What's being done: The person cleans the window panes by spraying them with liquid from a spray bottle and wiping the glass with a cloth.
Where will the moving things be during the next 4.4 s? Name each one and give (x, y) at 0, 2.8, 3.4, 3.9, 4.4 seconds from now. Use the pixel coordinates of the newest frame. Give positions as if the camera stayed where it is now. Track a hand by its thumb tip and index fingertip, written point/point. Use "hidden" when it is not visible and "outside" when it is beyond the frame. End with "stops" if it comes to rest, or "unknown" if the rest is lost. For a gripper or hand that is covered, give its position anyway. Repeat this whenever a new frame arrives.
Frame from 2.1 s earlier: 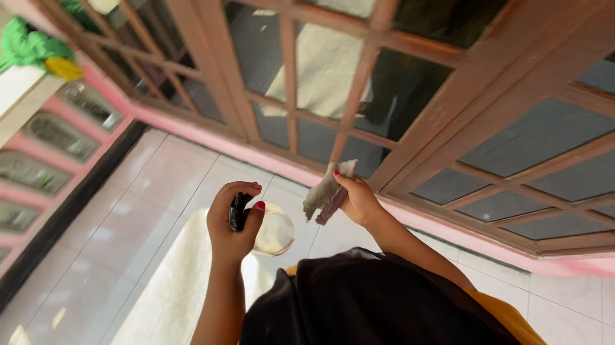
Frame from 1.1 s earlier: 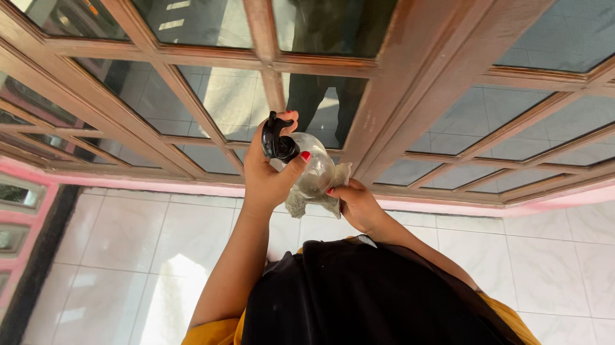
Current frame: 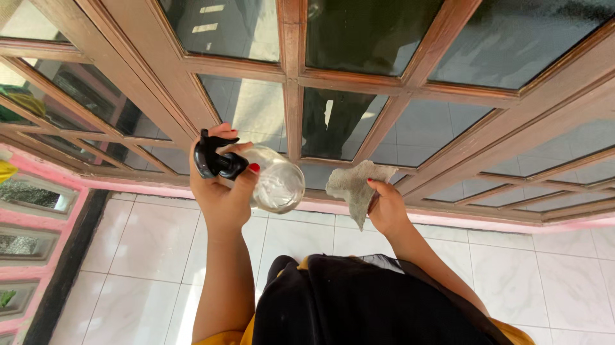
clear spray bottle with black trigger: (256, 174) (300, 143) (301, 156) (326, 147) (358, 154)
pink and beige cleaning cloth: (357, 187) hidden outside (544, 33) (405, 165)
left hand: (250, 168)/(226, 131) (296, 143)/(297, 109) (299, 153)/(290, 116) (325, 142)/(323, 102) (360, 146)/(365, 108)

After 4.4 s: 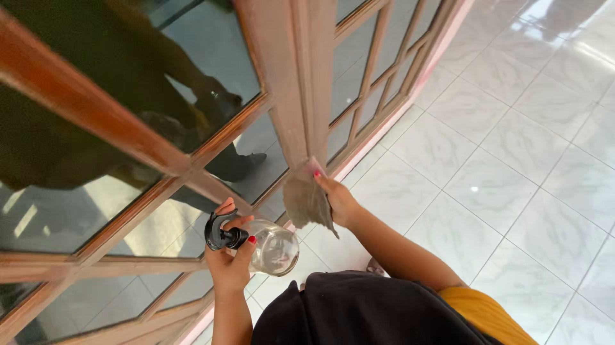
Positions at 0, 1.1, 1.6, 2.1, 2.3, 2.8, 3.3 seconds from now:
clear spray bottle with black trigger: (258, 244) (236, 259) (243, 278) (287, 269) (289, 256) (306, 216) (312, 207)
pink and beige cleaning cloth: (307, 196) (297, 256) (303, 261) (323, 263) (326, 249) (335, 237) (333, 234)
left hand: (253, 238)/(230, 209) (237, 253)/(196, 230) (243, 269)/(212, 262) (288, 255)/(257, 249) (291, 241)/(269, 241) (315, 205)/(290, 195) (323, 193)/(304, 187)
right hand: (319, 169)/(304, 169) (305, 247)/(292, 244) (307, 252)/(291, 252) (324, 251)/(304, 245) (334, 238)/(313, 235) (342, 225)/(322, 220) (343, 222)/(324, 216)

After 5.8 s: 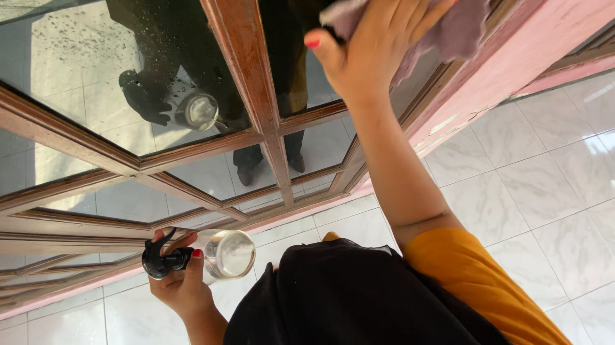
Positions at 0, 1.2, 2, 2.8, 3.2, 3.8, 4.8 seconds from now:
clear spray bottle with black trigger: (205, 256) (203, 276) (211, 274) (203, 278) (206, 280) (232, 290) (195, 277)
pink and beige cleaning cloth: (413, 27) (311, 75) (285, 13) (300, 65) (304, 81) (320, 170) (368, 64)
left hand: (200, 252)/(161, 233) (195, 273)/(164, 253) (204, 271)/(181, 253) (197, 270)/(161, 254) (198, 275)/(168, 257) (223, 286)/(202, 268) (183, 272)/(161, 252)
right hand: (313, 34)/outside (257, 111)/(309, 56) (207, 43)/outside unknown

